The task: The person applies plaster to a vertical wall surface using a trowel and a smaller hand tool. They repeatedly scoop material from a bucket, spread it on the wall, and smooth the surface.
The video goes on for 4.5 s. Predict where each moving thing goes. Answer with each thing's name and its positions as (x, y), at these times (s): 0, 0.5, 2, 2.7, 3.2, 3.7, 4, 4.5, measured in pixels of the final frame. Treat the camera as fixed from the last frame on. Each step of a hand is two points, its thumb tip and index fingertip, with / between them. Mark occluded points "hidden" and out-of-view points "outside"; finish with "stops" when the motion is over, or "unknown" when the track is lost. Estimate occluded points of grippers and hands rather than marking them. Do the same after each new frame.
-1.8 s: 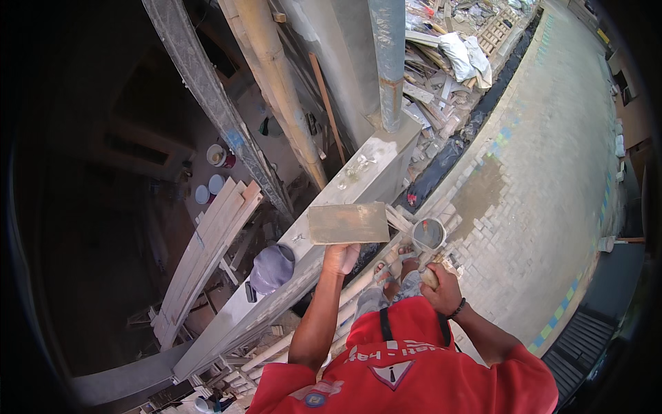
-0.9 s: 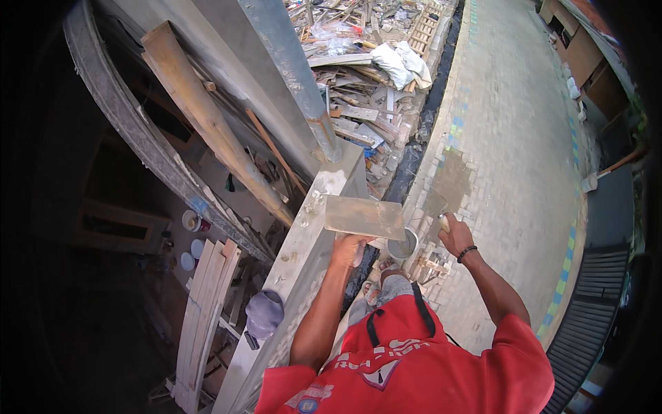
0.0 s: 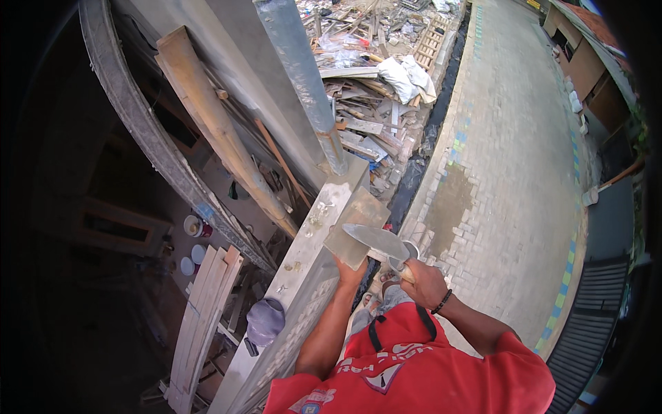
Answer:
rectangular plastering float with wooden handle: (357, 223) (347, 217) (341, 236) (306, 295) (305, 319) (310, 327) (314, 336) (312, 337)
pointed trowel with wooden handle: (384, 247) (369, 259) (384, 217) (532, 167) (426, 167) (385, 40) (351, 44) (349, 33)
left hand: (360, 243)/(356, 232) (357, 236)/(344, 229) (355, 241)/(336, 233) (310, 297)/(301, 296) (299, 323)/(300, 319) (304, 337)/(306, 329) (310, 346)/(311, 337) (307, 346)/(308, 337)
right hand: (405, 278)/(408, 260) (395, 290)/(395, 271) (396, 256)/(395, 236) (481, 181)/(489, 172) (415, 187)/(417, 184) (354, 51)/(372, 34) (334, 42)/(351, 25) (319, 46)/(333, 30)

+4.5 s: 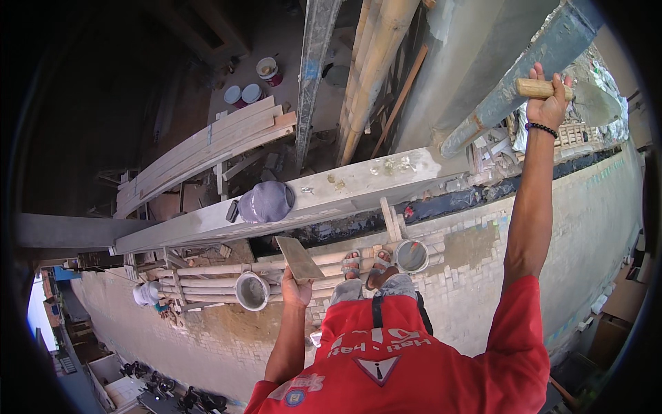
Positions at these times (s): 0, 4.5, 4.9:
rectangular plastering float with wooden handle: (299, 260) (428, 140) (428, 140)
pointed trowel with wooden handle: (575, 97) (487, 190) (416, 176)
left hand: (288, 263)/(296, 256) (428, 142)/(423, 135) (427, 141)/(423, 135)
right hand: (551, 75)/(564, 76) (487, 189)/(492, 189) (406, 180)/(401, 185)

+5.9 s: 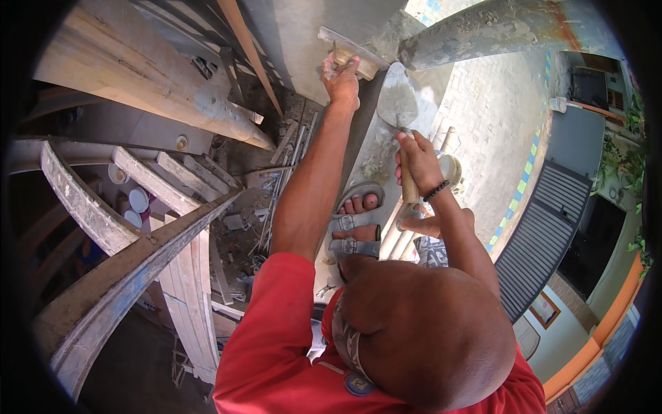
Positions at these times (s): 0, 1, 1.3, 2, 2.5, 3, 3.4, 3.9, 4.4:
pointed trowel with wooden handle: (400, 121) (405, 124) (401, 124) (420, 147) (437, 165) (407, 134) (401, 123) stops
right hand: (401, 134)/(396, 141) (408, 143)/(403, 149) (403, 139)/(401, 149) (423, 171)/(415, 171) (437, 187)/(430, 185) (410, 156)/(405, 162) (404, 141)/(398, 146) (403, 135)/(397, 141) (404, 135)/(402, 139)

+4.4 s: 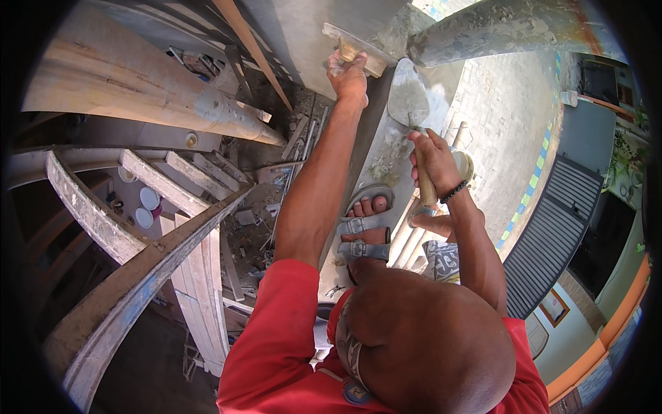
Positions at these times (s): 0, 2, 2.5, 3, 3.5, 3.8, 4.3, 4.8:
rectangular plastering float with wooden handle: (359, 48) (359, 50) (349, 53) (333, 57) (336, 55) (341, 55) (316, 76) (321, 134)
pointed trowel with wooden handle: (411, 118) (440, 165) (502, 184) (472, 186) (467, 181) (496, 204) (538, 186) (623, 138)
left hand: (364, 53)/(338, 50) (363, 55)/(342, 50) (353, 55)/(330, 51) (333, 55)/(322, 53) (340, 54)/(326, 52) (347, 55)/(328, 52) (321, 77)/(304, 75) (331, 155)/(298, 127)
right hand: (414, 135)/(412, 139) (437, 187)/(430, 182) (490, 207)/(486, 197) (467, 211)/(471, 206) (461, 211)/(464, 200) (484, 216)/(487, 209) (510, 201)/(513, 194) (604, 139)/(603, 108)

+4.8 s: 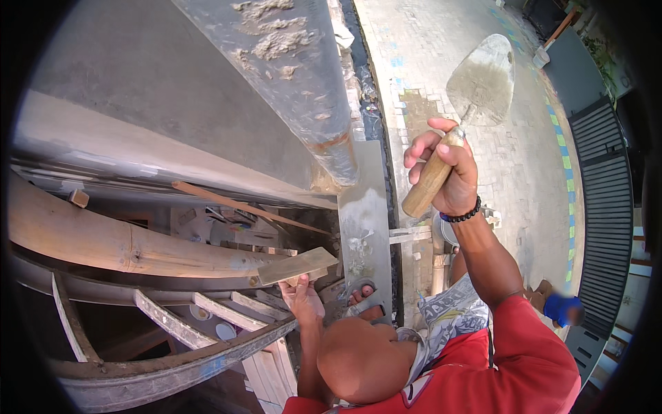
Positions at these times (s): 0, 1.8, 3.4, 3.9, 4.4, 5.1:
rectangular plastering float with wooden handle: (297, 267) (465, 408) (462, 395) (474, 395) (473, 393) (469, 391)
pointed trowel with wooden handle: (469, 112) hidden (301, 15) hidden hidden (284, 0)
left hand: (304, 277)/(285, 267) (466, 407)/(460, 412) (464, 393)/(464, 395) (474, 395)/(472, 394) (474, 395)/(475, 391) (469, 399)/(469, 393)

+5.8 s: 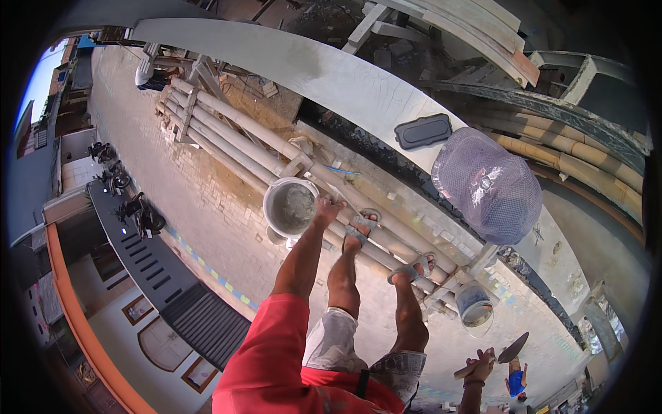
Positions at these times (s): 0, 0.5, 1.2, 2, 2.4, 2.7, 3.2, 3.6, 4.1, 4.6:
rectangular plastering float with wooden handle: (333, 201) (335, 189) (290, 219) (426, 332) (438, 356) (436, 381) (418, 327) (406, 282) (416, 296) (420, 284)
pointed trowel with wooden handle: (500, 357) (496, 365) (476, 355) (452, 336) (467, 357) (465, 359) (438, 344) (443, 334) (444, 336) (429, 347)
white bucket of plaster: (292, 206) (292, 206) (294, 204) (438, 289) (458, 324) (452, 335) (438, 319) (437, 311) (439, 308) (426, 316)
left hand: (344, 206)/(332, 207) (339, 189)/(323, 187) (289, 217)/(291, 212) (424, 333)/(426, 324) (439, 357)/(441, 347) (444, 379)/(445, 368) (424, 329)/(419, 318) (407, 285)/(403, 275) (418, 298)/(414, 288) (419, 290)/(417, 276)
right hand: (489, 351)/(491, 349) (474, 361)/(477, 357) (462, 352)/(463, 349) (442, 337)/(438, 332) (456, 363)/(453, 358) (453, 368)/(450, 363) (428, 341)/(427, 341) (434, 328)/(434, 327) (437, 325)/(437, 325) (422, 337)/(422, 336)

